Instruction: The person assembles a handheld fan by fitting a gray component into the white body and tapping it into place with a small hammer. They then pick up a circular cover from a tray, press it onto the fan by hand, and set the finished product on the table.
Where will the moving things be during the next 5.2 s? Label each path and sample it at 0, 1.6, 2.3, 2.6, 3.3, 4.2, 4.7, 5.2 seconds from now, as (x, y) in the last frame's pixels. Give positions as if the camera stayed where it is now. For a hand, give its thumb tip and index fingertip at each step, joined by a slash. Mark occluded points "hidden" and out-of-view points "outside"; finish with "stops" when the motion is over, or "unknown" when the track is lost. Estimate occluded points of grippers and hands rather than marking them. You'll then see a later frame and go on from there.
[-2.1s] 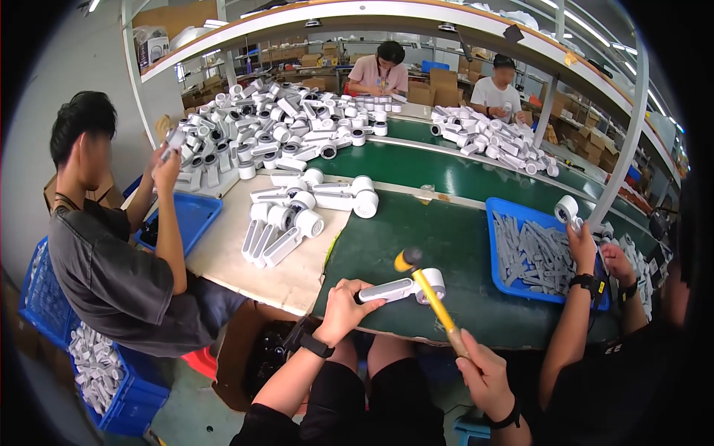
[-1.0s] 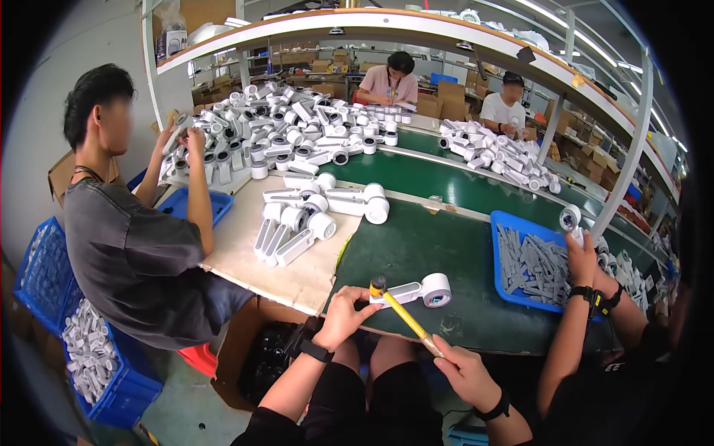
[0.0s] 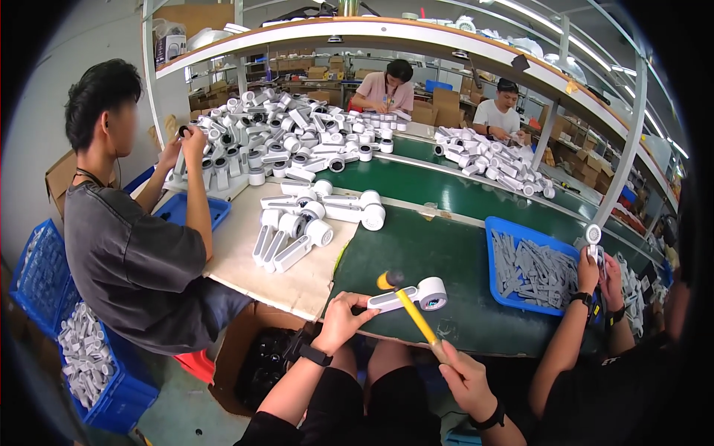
yellow-handled hammer: (416, 317) (419, 311) (404, 312) (393, 318) (413, 303) (482, 338) (479, 339) (435, 314)
white handheld fan: (407, 297) (379, 283) (380, 288) (382, 287) (382, 284) (317, 258) stops
white handheld fan: (594, 244) (594, 244) (594, 244) (594, 244) (594, 244) (594, 244) (495, 255) (446, 290)
left hand: (376, 312)/(370, 301) (364, 303)/(348, 287) (368, 305)/(362, 292) (370, 305)/(361, 293) (369, 304)/(361, 292) (447, 289)/(449, 271) (435, 294)/(435, 284) (380, 311)/(372, 298)
right hand: (440, 371)/(442, 342) (449, 360)/(448, 332) (430, 357)/(429, 331) (422, 366)/(422, 339) (436, 350)/(437, 324) (474, 377)/(481, 356) (479, 384)/(485, 364) (454, 369)/(458, 341)

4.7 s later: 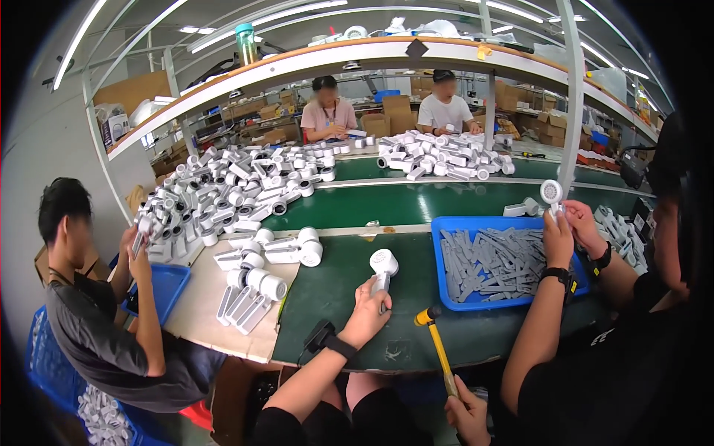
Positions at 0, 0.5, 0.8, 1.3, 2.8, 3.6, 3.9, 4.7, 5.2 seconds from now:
yellow-handled hammer: (441, 351) (376, 339) (380, 337) (365, 352) (367, 320) (297, 317) (295, 318) (385, 314) (379, 339)
white handheld fan: (382, 280) (350, 328) stops
left hand: (389, 313)/(384, 304) (330, 343)/(322, 332) (334, 344)/(326, 333) (337, 347)/(328, 334) (327, 343)/(327, 337) (322, 351)/(323, 336) (330, 352)/(323, 337) stops
right hand: (450, 397)/(454, 375) (409, 390)/(405, 363) (409, 390)/(405, 363) (408, 392)/(399, 365) (385, 377)/(386, 353) (337, 347)/(336, 329) (336, 346)/(334, 327) (397, 367)/(399, 354) (407, 389)/(406, 359)

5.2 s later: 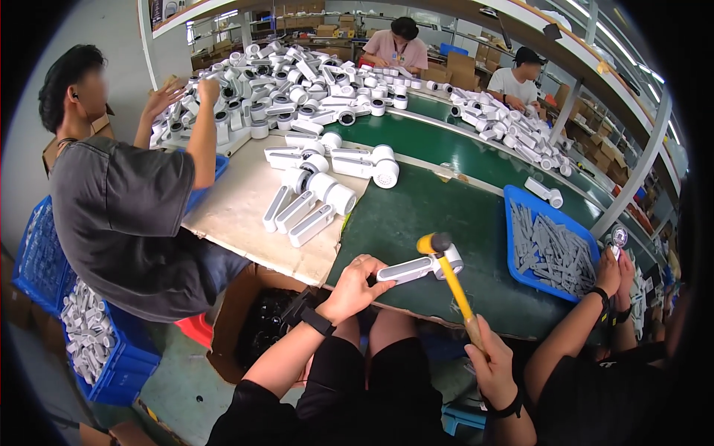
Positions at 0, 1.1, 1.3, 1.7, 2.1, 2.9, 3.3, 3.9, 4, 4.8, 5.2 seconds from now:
yellow-handled hammer: (455, 288) (418, 301) (424, 295) (433, 287) (426, 302) (449, 292) (458, 288) (438, 269) (415, 285) (397, 292) (431, 270)
white handheld fan: (421, 266) (420, 266) (418, 266) (419, 266) (419, 269) (419, 266) (409, 257) (390, 254) stops
left hand: (390, 284)/(385, 273) (392, 284)/(382, 272) (390, 284)/(379, 276) (391, 286)/(380, 277) (390, 288)/(380, 279) (385, 282)/(377, 275) (368, 256)/(377, 252) (368, 271)/(359, 262) (369, 272)/(359, 262) (368, 271)/(356, 262) (371, 272)/(360, 257)
right hand: (467, 348)/(478, 316) (442, 358)/(447, 325) (452, 355)/(457, 321) (449, 353)/(455, 320) (450, 357)/(455, 327) (465, 344)/(474, 316) (465, 346)/(475, 316) (457, 331)/(464, 298) (449, 332)/(451, 301) (430, 341)/(432, 309) (447, 323)/(453, 295)

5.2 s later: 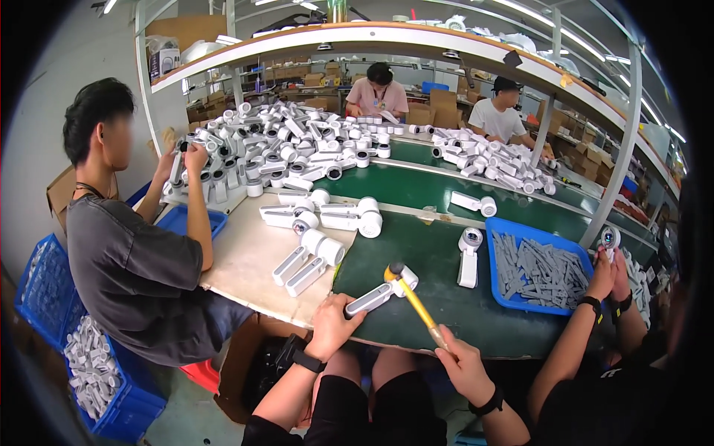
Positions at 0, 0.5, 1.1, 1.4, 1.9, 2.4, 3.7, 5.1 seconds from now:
yellow-handled hammer: (417, 307) (444, 322) (478, 339) (487, 346) (465, 342) (448, 312) (458, 302) (445, 320)
white handheld fan: (382, 293) (335, 272) (309, 257) stops
white handheld fan: (469, 256) (469, 256) (469, 256) (462, 254) (435, 292) (427, 294) stops
left hand: (363, 314)/(353, 302) (325, 284)/(323, 267) (438, 284)/(434, 259) (469, 289)/(461, 260) (410, 303)/(406, 293) (406, 309)/(400, 300) (401, 315)/(395, 304) (410, 310)/(403, 298)
right hand: (437, 353)/(440, 327) (456, 375)/(464, 347) (476, 389)/(487, 367) (483, 395)/(494, 373) (467, 395)/(475, 369) (470, 361)/(475, 333) (471, 356)/(475, 330) (468, 359)/(468, 336)

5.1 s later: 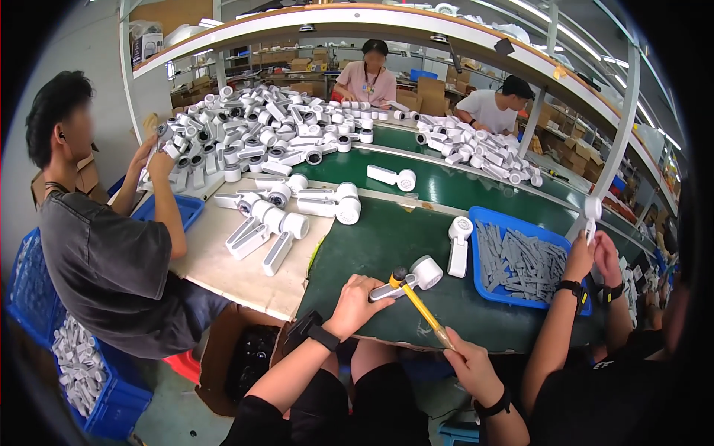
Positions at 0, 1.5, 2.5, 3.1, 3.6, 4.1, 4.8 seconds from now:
yellow-handled hammer: (424, 311) (402, 313) (429, 306) (404, 311) (393, 299) (368, 321) (394, 299)
white handheld fan: (405, 283) (403, 283) (400, 285) (361, 284) (362, 282) (364, 281) (369, 278)
left hand: (387, 300)/(380, 288) (378, 306)/(369, 297) (376, 302)/(369, 291) (344, 296)/(334, 285) (346, 300)/(338, 291) (347, 300)/(337, 290) (352, 292)/(344, 271)
right hand: (448, 353)/(448, 329) (433, 366)/(434, 338) (448, 354)/(452, 329) (431, 362)/(432, 332) (420, 351)/(421, 322) (401, 367)/(399, 340) (414, 340)/(416, 316)

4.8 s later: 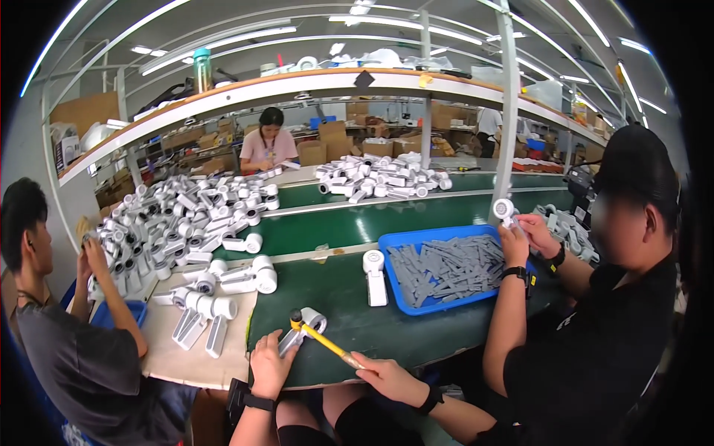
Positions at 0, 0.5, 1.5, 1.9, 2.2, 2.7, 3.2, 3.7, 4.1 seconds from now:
yellow-handled hammer: (329, 345) (377, 351) (398, 362) (379, 362) (354, 357) (355, 325) (336, 352) (326, 362) (353, 343)
white handheld fan: (299, 333) (227, 330) stops
white handheld fan: (376, 278) (376, 278) (368, 287) (342, 318) (315, 336) stops
left hand: (294, 350)/(279, 334) (227, 343)/(214, 328) (367, 311)/(363, 291) (330, 344)/(326, 326) (302, 354)/(295, 346) (306, 355)/(297, 349) stops
right hand: (361, 374)/(356, 353) (400, 393)/(397, 370) (420, 400)/(420, 379) (405, 407)/(402, 382) (395, 394)/(386, 369) (390, 375)/(380, 349) (379, 383)/(367, 361) (372, 390)/(360, 368) (386, 378)/(377, 356)

